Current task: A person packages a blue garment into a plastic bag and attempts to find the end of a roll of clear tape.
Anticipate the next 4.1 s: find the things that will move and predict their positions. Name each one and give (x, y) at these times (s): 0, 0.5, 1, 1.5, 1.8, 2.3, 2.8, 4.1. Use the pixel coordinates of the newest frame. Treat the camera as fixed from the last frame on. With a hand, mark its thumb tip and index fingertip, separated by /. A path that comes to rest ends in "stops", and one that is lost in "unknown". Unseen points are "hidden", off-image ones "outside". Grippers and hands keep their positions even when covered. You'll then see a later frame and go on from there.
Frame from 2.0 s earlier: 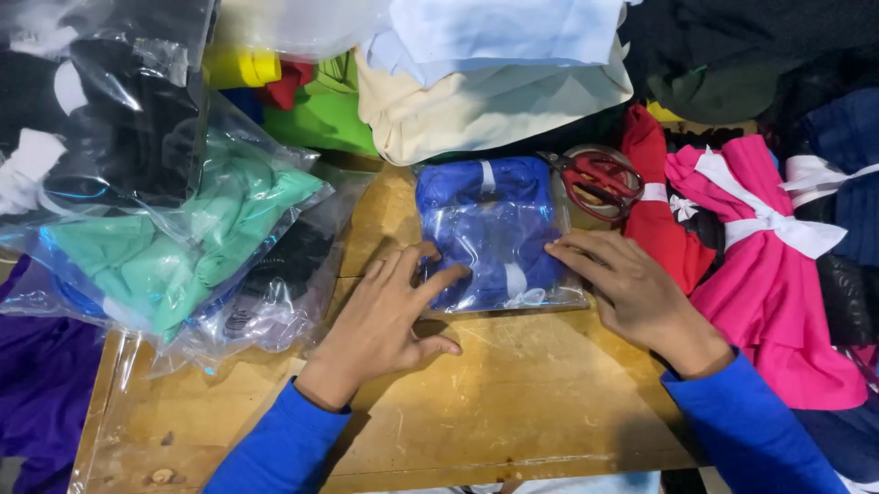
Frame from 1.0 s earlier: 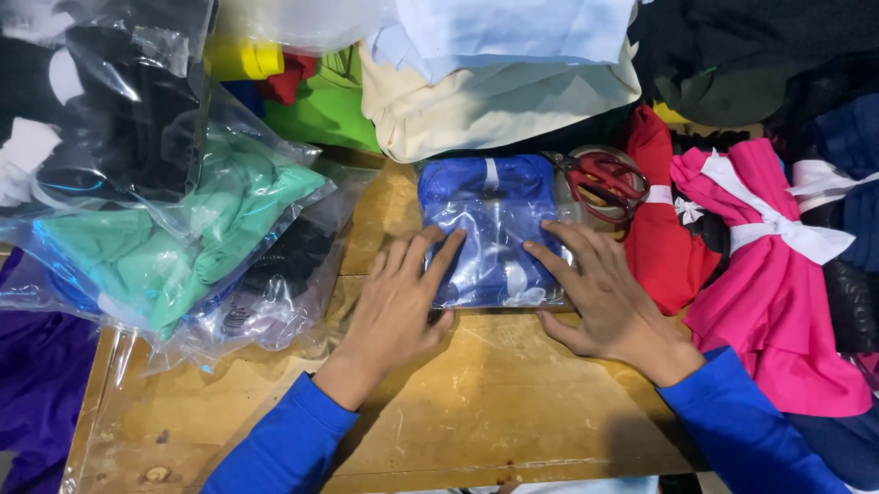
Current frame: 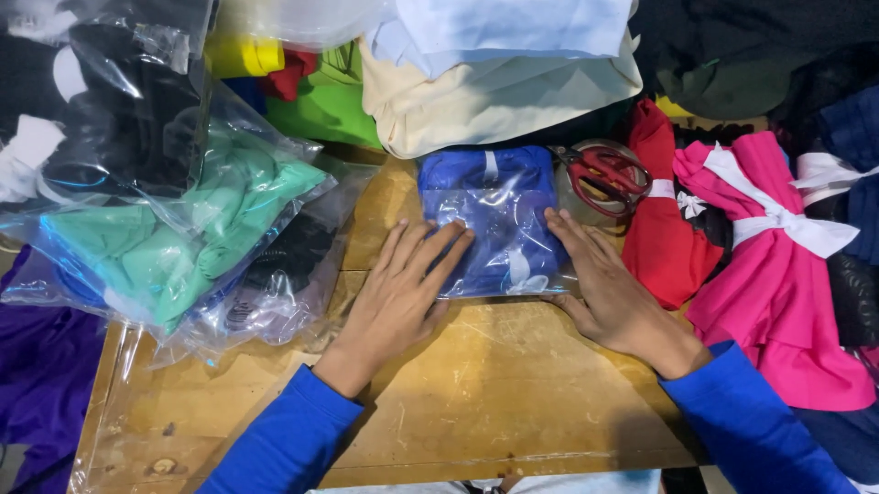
blue garment in clear plastic bag: (492, 221) (491, 220) (489, 220) (488, 218) (489, 217) (497, 233) (517, 274) (522, 265)
left hand: (446, 302)/(470, 237) (445, 299)/(482, 239) (447, 301)/(472, 228) (446, 298)/(469, 222) (433, 294)/(465, 220) (451, 304)/(463, 231) (472, 395)/(487, 272) (475, 311)/(458, 266)
right hand: (547, 292)/(548, 223) (548, 297)/(535, 244) (538, 299)/(537, 230) (538, 297)/(531, 228) (546, 290)/(531, 225) (562, 300)/(550, 225) (655, 322)/(573, 252) (540, 309)/(561, 269)

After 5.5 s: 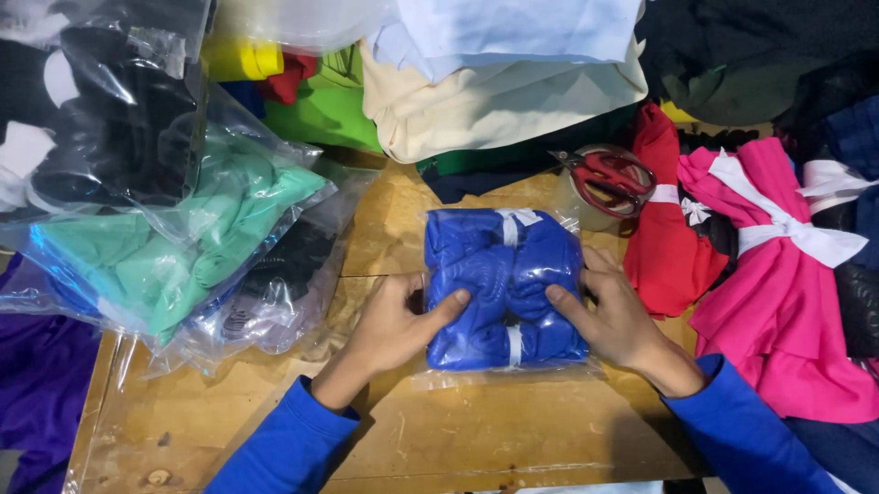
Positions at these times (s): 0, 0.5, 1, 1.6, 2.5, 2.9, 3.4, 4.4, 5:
blue garment in clear plastic bag: (504, 290) (508, 279) (505, 284) (499, 289) (492, 286) (459, 279) (437, 283) (417, 264) (417, 264)
roll of clear tape: (603, 188) (603, 188) (603, 188) (603, 188) (603, 188) (603, 188) (603, 188) (603, 188) (603, 207)
red-handled scissors: (604, 174) (604, 174) (604, 174) (604, 174) (604, 174) (604, 174) (604, 174) (604, 174) (591, 192)
left hand: (469, 296)/(450, 316) (474, 296)/(456, 299) (462, 297)/(438, 317) (456, 301)/(410, 332) (485, 366)/(514, 329) (495, 363)/(477, 313) (524, 377)/(519, 327) (530, 411)/(546, 400) (528, 431)/(547, 433)
right hand: (544, 287)/(567, 305) (549, 287)/(557, 277) (538, 293)/(552, 251) (554, 278)/(563, 285) (557, 284)/(558, 235) (532, 312)/(530, 257) (513, 327)/(510, 262) (581, 240)/(603, 189) (585, 240)/(608, 226)

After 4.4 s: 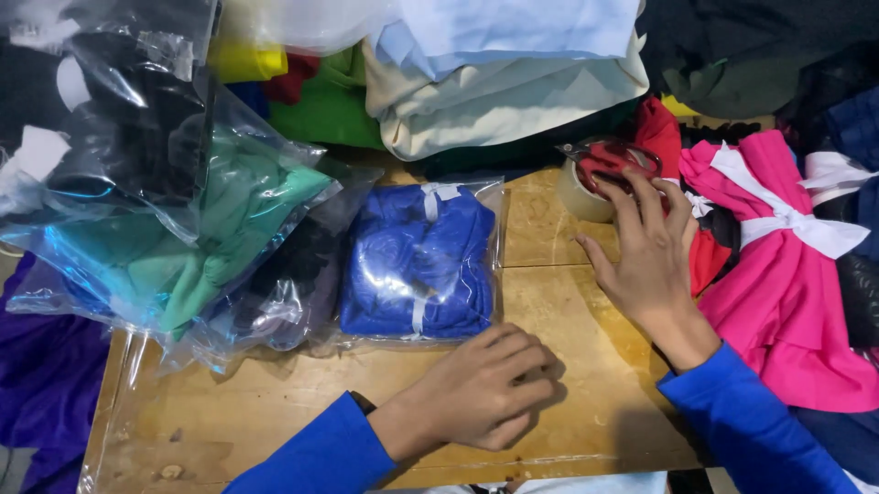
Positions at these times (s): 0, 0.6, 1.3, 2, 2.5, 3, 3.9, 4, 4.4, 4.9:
roll of clear tape: (603, 181) (603, 202) (559, 227) (507, 275) (477, 240) (486, 233) (520, 256) (518, 256) (506, 248) (515, 261)
red-handled scissors: (606, 163) (591, 187) (574, 211) (552, 250) (565, 253) stops
left hand: (533, 403)/(548, 392) (531, 423)/(550, 425) (529, 378)/(557, 360) (488, 303)/(503, 256) (407, 203)/(462, 212) (458, 224)/(484, 211) (511, 303)/(520, 259) (515, 307)/(512, 267) (466, 272)/(473, 262) (453, 264)/(476, 213)
right hand: (582, 235)/(604, 184) (586, 234)/(609, 221) (586, 257)/(600, 245) (622, 270)/(608, 268) (609, 225)/(612, 204) (487, 290)/(512, 232) (503, 307)/(571, 221) (507, 302)/(572, 227) (494, 310)/(585, 190) (507, 332)/(562, 211)

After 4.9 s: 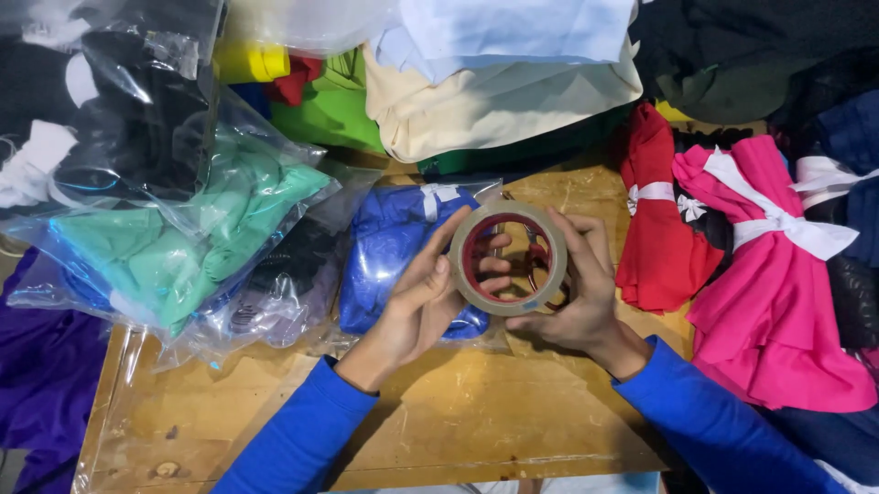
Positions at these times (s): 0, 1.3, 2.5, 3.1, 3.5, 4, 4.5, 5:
roll of clear tape: (508, 258) (514, 268) (534, 262) (516, 256) (530, 199) (528, 203) (530, 218) (527, 221)
left hand: (446, 260)/(471, 212) (436, 242)/(508, 238) (503, 307)/(511, 256) (511, 293)/(510, 284) (514, 228)/(503, 199) (511, 252)/(521, 195) (524, 274)/(534, 225) (495, 232)/(507, 190)
right hand: (501, 329)/(555, 210) (518, 340)/(551, 258) (528, 298)/(517, 292) (522, 298)/(510, 287) (530, 245)/(523, 238) (536, 248)/(524, 243) (559, 255)/(542, 264) (513, 266)/(527, 255)

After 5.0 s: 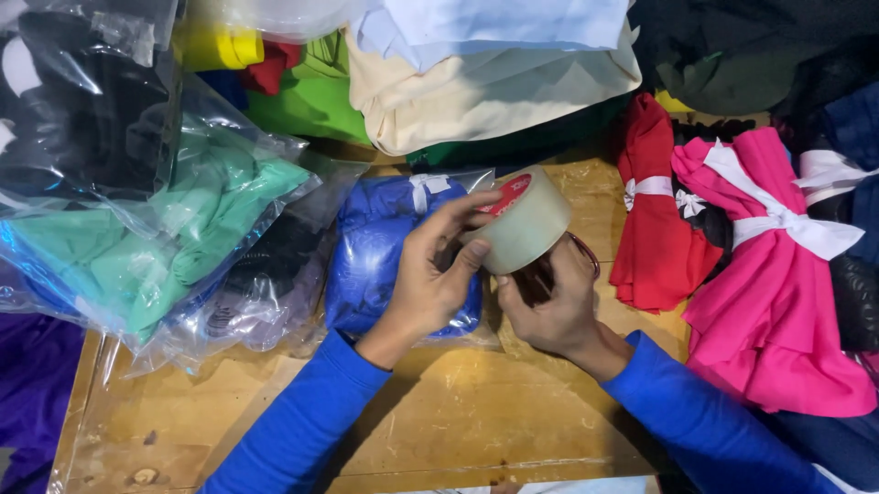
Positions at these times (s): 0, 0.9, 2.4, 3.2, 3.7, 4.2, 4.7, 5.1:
roll of clear tape: (519, 221) (509, 251) (525, 231) (539, 271) (535, 259) (525, 248) (517, 226) (523, 231)
left hand: (485, 233)/(498, 189) (468, 212)/(462, 198) (500, 252)/(505, 213) (526, 305)/(534, 246) (515, 301)/(514, 266) (519, 281)/(512, 246) (512, 252)/(497, 234) (510, 257)/(505, 256)
right hand: (504, 268)/(519, 256) (517, 288)/(532, 241) (512, 269)/(524, 249) (545, 293)/(537, 270) (539, 271)/(536, 267) (547, 240)/(584, 195) (514, 263)/(516, 227) (540, 257)/(524, 227)

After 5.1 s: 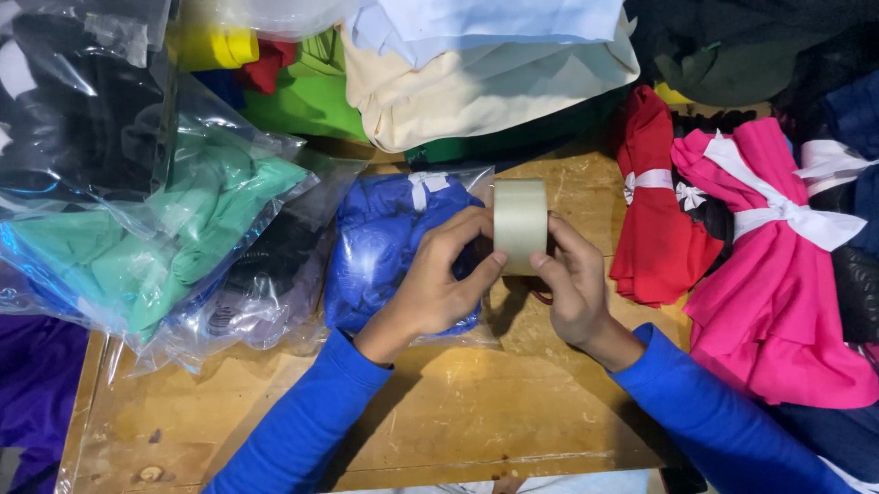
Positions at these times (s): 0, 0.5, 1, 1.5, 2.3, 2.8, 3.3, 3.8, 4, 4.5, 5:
left hand: (506, 253)/(501, 251) (515, 273)/(504, 267) (512, 271)/(502, 267) stops
right hand: (537, 252)/(521, 222) (546, 259)/(523, 228) (546, 267)/(521, 230) (543, 262)/(519, 226) (540, 264)/(517, 228) (542, 277)/(519, 235) (542, 264)/(518, 231) (540, 273)/(520, 236) (538, 262)/(512, 227) (542, 271)/(518, 231) (542, 262)/(515, 228)

